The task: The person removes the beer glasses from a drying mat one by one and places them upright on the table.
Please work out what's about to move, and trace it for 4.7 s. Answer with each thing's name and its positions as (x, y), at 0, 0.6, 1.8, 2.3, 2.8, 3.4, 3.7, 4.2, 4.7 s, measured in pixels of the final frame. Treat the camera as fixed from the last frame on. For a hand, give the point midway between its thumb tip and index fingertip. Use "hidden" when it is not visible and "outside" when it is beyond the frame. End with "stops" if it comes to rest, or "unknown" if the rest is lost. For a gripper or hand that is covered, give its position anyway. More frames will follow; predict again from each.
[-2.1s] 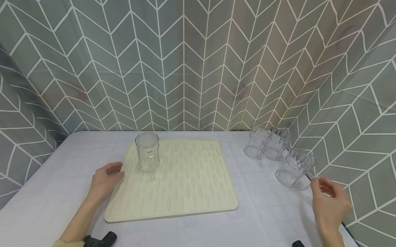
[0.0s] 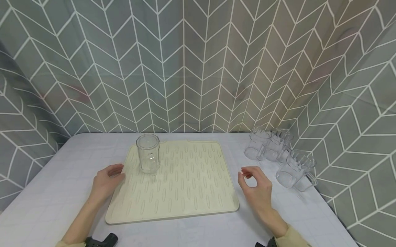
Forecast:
right hand: (241, 174) (214, 173) (173, 174) (161, 172) (153, 171) stops

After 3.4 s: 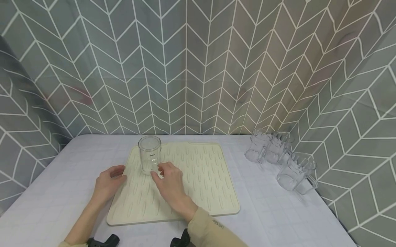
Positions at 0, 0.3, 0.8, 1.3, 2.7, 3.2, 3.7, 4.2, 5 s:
clear glass beer mug: (150, 155) (150, 155) (150, 155) (150, 155) (151, 155) (150, 156) (151, 156) (155, 155) (167, 154)
right hand: (151, 171) (151, 172) (151, 174) (152, 174) (156, 172) (156, 172) (158, 171) (162, 171) (175, 172)

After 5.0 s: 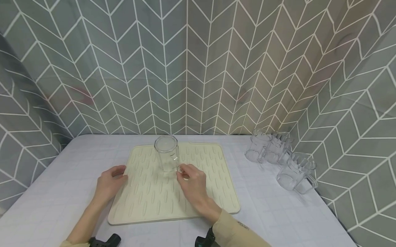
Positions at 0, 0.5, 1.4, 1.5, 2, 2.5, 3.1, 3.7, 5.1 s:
clear glass beer mug: (168, 154) (182, 155) (200, 154) (202, 154) (207, 153) (205, 152) (204, 152) stops
right hand: (176, 172) (190, 173) (208, 172) (210, 171) (217, 171) (217, 171) (216, 172) stops

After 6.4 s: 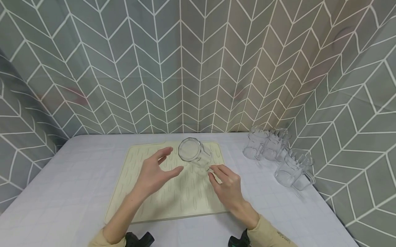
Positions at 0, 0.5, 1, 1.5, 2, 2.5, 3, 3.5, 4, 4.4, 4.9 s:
left hand: (175, 159) (183, 155) (186, 153) (187, 153) (186, 154) (184, 155) (185, 155) (183, 154) (181, 154) stops

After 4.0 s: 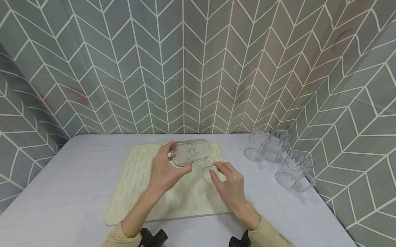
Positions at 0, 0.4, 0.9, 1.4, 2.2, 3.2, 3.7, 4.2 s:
clear glass beer mug: (190, 152) (190, 151) (191, 150) (193, 149) (198, 148) (201, 148) stops
left hand: (183, 154) (181, 153) (181, 153) (183, 153) (186, 157) (189, 159) (191, 162) (190, 163)

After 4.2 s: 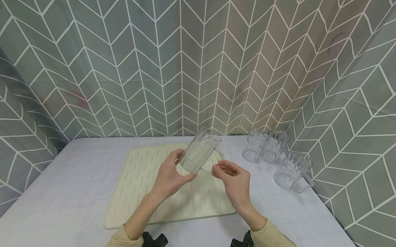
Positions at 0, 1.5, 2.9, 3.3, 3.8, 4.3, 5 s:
clear glass beer mug: (200, 150) (197, 153) (197, 154) (197, 155) (199, 155) (203, 158) (215, 159)
left hand: (189, 164) (188, 166) (169, 158) (158, 160) (145, 165) (133, 171) (116, 174)
right hand: (214, 166) (210, 172) (208, 173) (208, 174) (209, 175) (215, 177) (227, 178)

